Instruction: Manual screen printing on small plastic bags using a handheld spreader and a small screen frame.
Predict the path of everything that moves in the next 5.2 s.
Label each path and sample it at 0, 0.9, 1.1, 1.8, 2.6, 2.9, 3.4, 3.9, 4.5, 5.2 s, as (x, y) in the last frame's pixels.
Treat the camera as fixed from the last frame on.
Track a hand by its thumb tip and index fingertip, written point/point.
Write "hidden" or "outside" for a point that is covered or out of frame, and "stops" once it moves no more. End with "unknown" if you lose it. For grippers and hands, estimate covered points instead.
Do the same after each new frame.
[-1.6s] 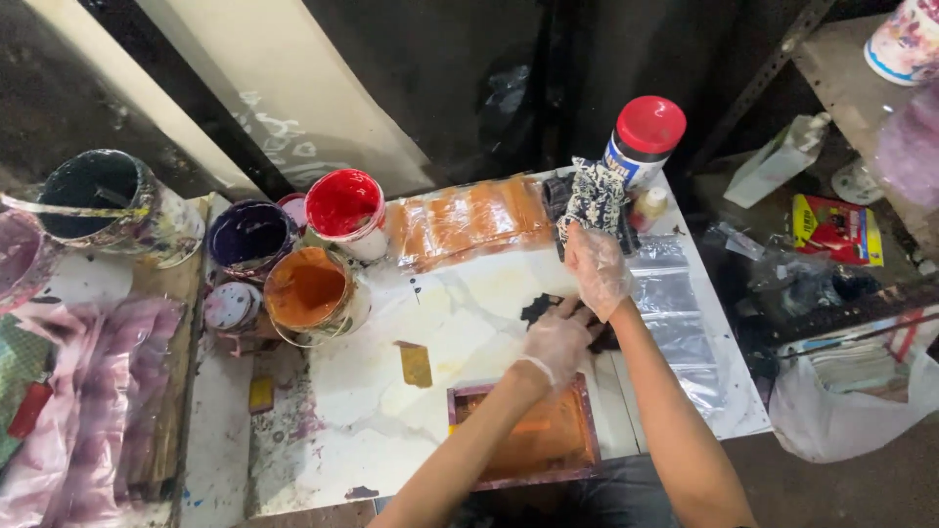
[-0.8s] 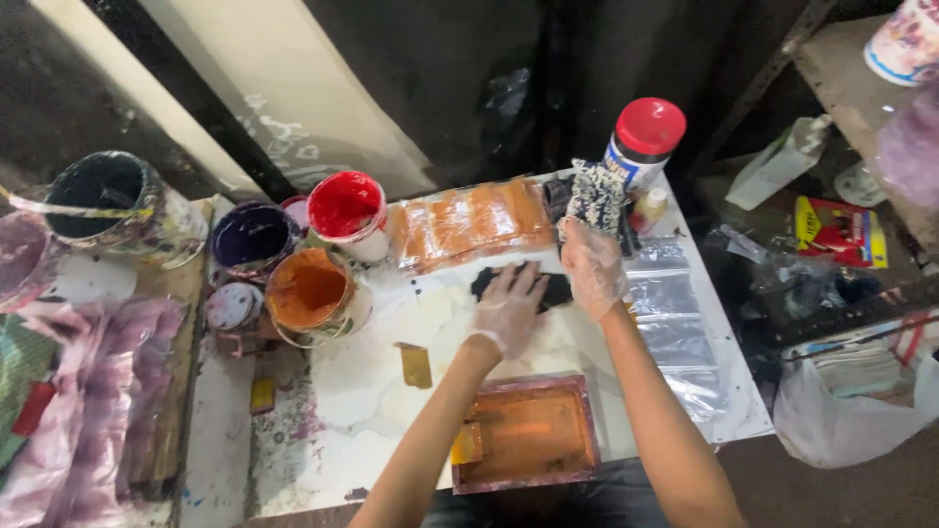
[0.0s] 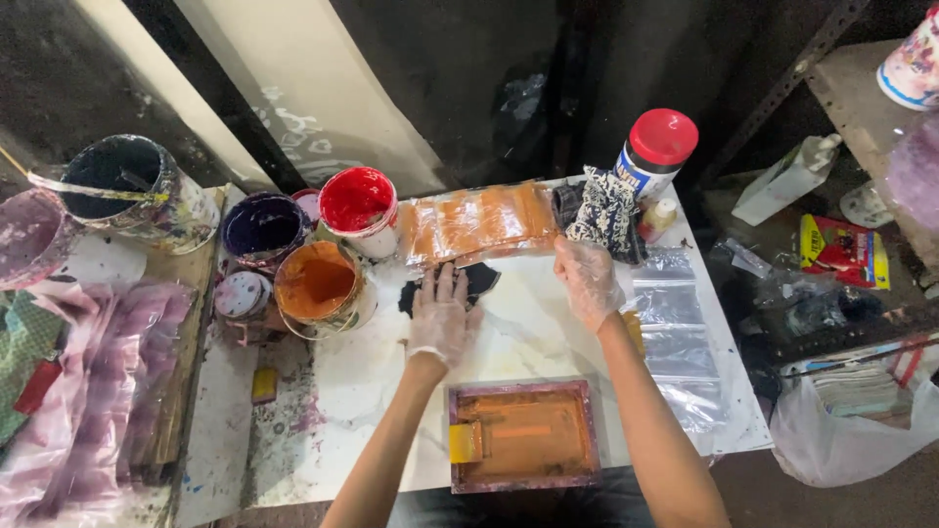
black cleaning rag: (449, 287) (471, 273) (503, 286) (320, 385) (285, 402) (295, 395) (287, 397) stops
left hand: (483, 313)/(469, 279) (479, 273)/(475, 253) (502, 270)/(499, 256) (299, 385)/(288, 373) (232, 419)/(260, 422) (252, 398)/(248, 392) (381, 383)/(330, 373) (499, 341)/(495, 344) (545, 357)/(545, 363) (633, 300)/(611, 276)
right hand: (555, 243)/(562, 275) (524, 282)/(525, 248) (498, 291)/(497, 264) (308, 381)/(301, 367) (256, 390)/(253, 363) (276, 389)/(256, 376) (313, 325)/(301, 327) (456, 277)/(477, 226) (524, 262)/(542, 232) (745, 268)/(720, 307)

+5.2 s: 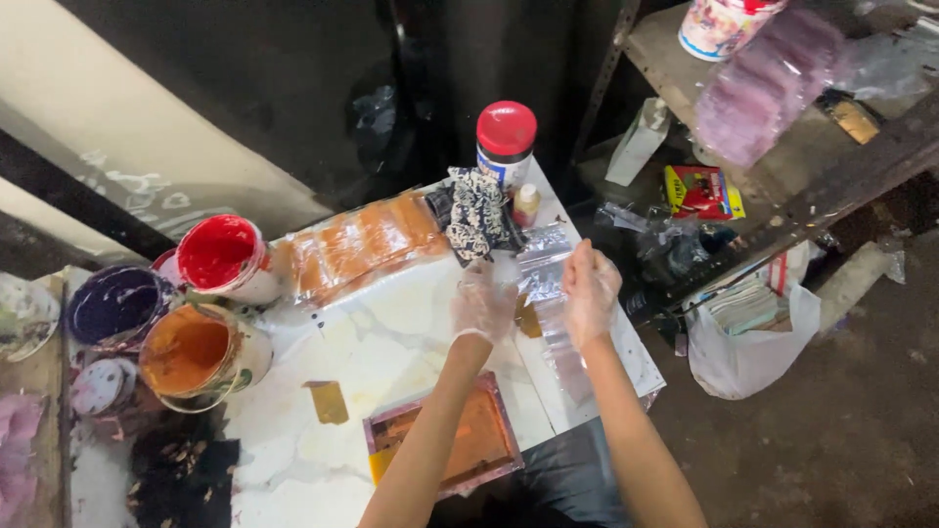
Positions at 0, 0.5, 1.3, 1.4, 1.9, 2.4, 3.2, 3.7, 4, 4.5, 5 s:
strip of clear plastic bags: (555, 301) (563, 308) (396, 334) (396, 335) (397, 334) (397, 338) (405, 340) (407, 338) (398, 340) stops
left hand: (512, 286)/(490, 268) (529, 289)/(533, 286) (322, 354)/(321, 340) (323, 361)/(320, 346) (317, 357)/(311, 344) (316, 356)/(310, 346) (307, 352)/(311, 354) (330, 356)/(321, 347) (322, 358)/(312, 348) (315, 357)/(306, 349) (311, 360)/(291, 349)
right hand: (583, 238)/(570, 279) (572, 260)/(567, 245) (456, 315)/(446, 294) (449, 305)/(446, 285) (457, 292)/(462, 267) (461, 292)/(464, 277) (469, 290)/(468, 279) (478, 280)/(479, 265) (453, 293)/(464, 268) (463, 282)/(465, 271) (451, 293)/(464, 274)

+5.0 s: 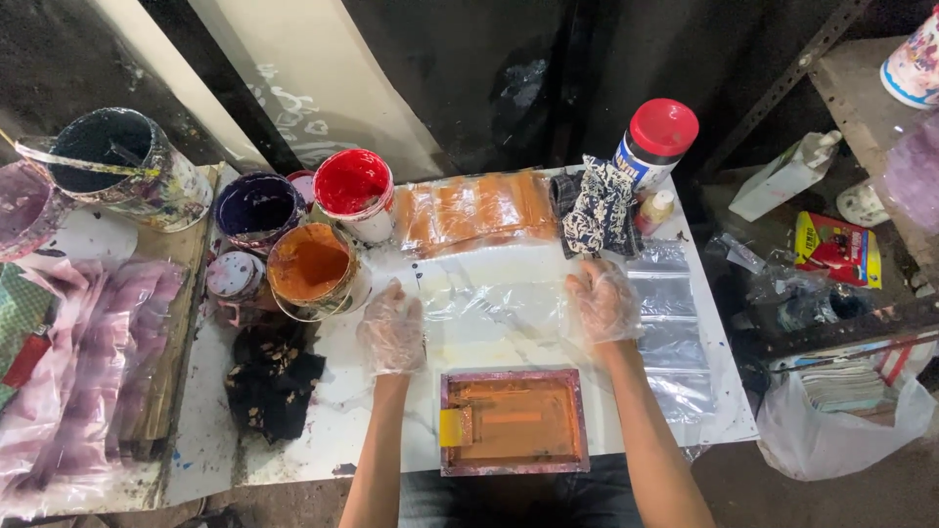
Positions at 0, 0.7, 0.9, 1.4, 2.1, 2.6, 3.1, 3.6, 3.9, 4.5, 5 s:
small screen printing frame: (514, 421) (514, 421) (514, 421) (514, 421) (514, 421) (514, 421) (514, 421) (514, 421) (511, 418) (514, 368) (509, 270)
yellow ink spreader: (455, 427) (455, 427) (455, 427) (455, 427) (455, 427) (455, 427) (455, 427) (455, 427) (455, 427) (458, 329) (503, 211)
left hand: (416, 301)/(399, 286) (419, 303)/(412, 295) (420, 304)/(412, 296) (421, 308)/(412, 291) (419, 299)/(412, 290) (399, 293)/(398, 285) (455, 279)/(463, 263) (407, 193)/(427, 225) (410, 197)/(427, 225) (424, 200)/(435, 214) (457, 238)/(437, 202)
right hand: (562, 275)/(577, 261) (584, 272)/(590, 275) (584, 286)/(580, 283) (600, 270)/(599, 266) (582, 272)/(585, 266) (591, 298)/(609, 281) (545, 241)/(559, 211) (466, 294)/(465, 290) (476, 386)/(466, 366) (503, 342)/(514, 335) (543, 242)/(554, 257)

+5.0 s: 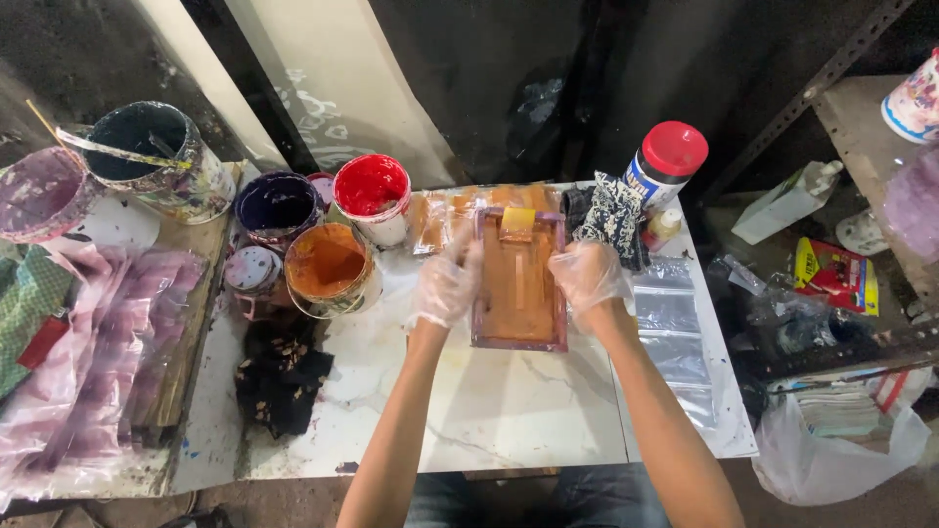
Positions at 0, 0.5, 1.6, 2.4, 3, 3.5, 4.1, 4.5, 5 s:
small screen printing frame: (519, 280) (515, 289) (520, 290) (494, 295) (440, 322) (437, 322) (474, 281) (466, 298) (441, 321)
yellow ink spreader: (516, 223) (511, 232) (539, 252) (516, 247) (454, 282) (451, 282) (490, 235) (479, 251) (449, 283)
left hand: (475, 245)/(456, 211) (490, 274)/(475, 240) (491, 276)/(484, 255) (460, 285)/(453, 277) (407, 312)/(398, 296) (406, 308)/(399, 295) (439, 285)/(430, 277) (434, 286)/(426, 271) (413, 308)/(401, 289)
right hand: (555, 254)/(564, 270) (556, 246)/(557, 246) (533, 255)/(540, 253) (510, 256)/(517, 245) (457, 285)/(461, 278) (456, 282)/(459, 277) (488, 241)/(495, 233) (478, 255)/(481, 247) (456, 282)/(458, 276)

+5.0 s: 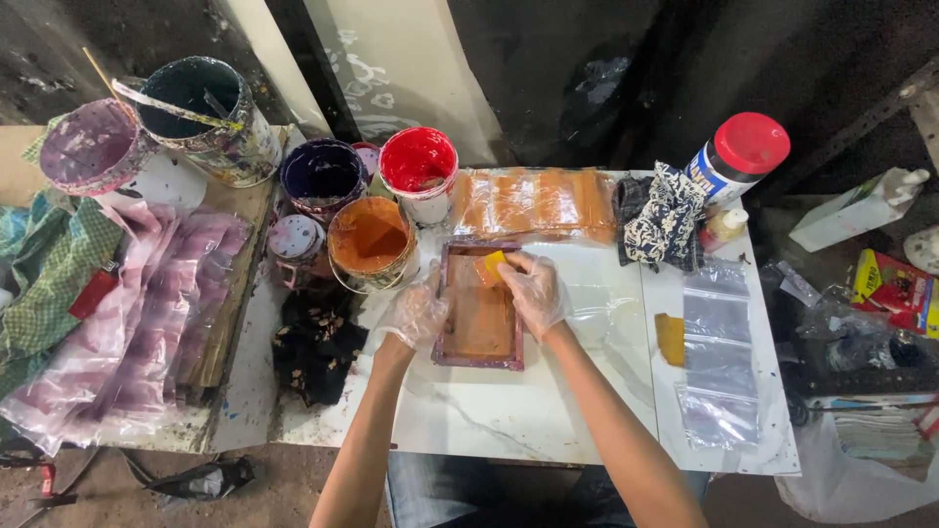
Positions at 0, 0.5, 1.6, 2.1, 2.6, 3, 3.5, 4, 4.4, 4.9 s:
yellow ink spreader: (491, 267) (491, 263) (475, 249) (470, 268) (471, 322) (483, 251) (472, 308) (480, 280) (469, 282) (469, 322)
right hand: (498, 266)/(500, 260) (501, 259)/(498, 256) (486, 256)/(485, 256) (486, 276)/(487, 282) (476, 328)/(482, 336) (492, 256)/(494, 256) (472, 310)/(476, 317) (482, 290)/(488, 295) (480, 297)/(483, 308) (474, 329)/(476, 334)

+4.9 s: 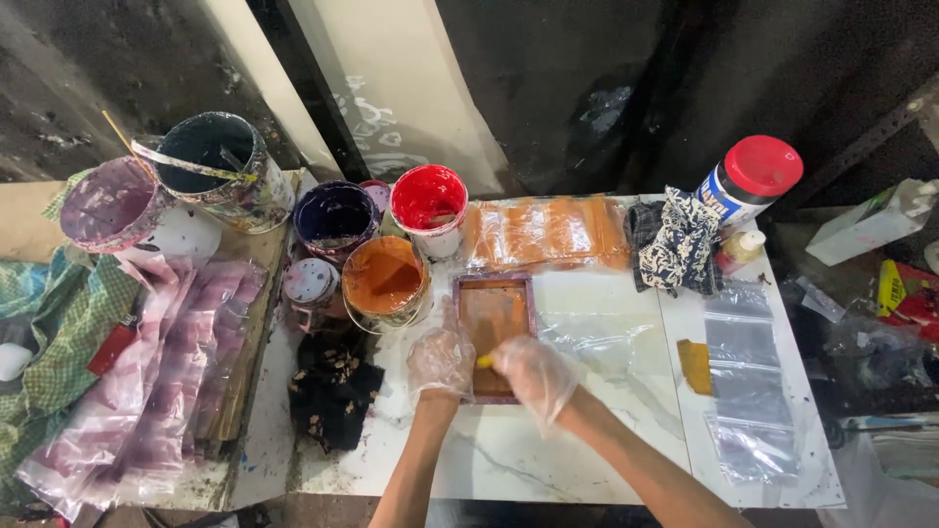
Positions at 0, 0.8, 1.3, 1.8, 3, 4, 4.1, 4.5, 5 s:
yellow ink spreader: (486, 361) (488, 318) (494, 362) (489, 296) (487, 321) (483, 328) (489, 357) (484, 323) (484, 338)
right hand: (491, 368)/(493, 373) (503, 340)/(504, 343) (502, 364)/(506, 369) (499, 311)/(507, 310) (501, 332)/(502, 337) (495, 333)/(495, 338) (496, 357)/(497, 364) (498, 332)/(496, 330) (494, 344)/(494, 343)

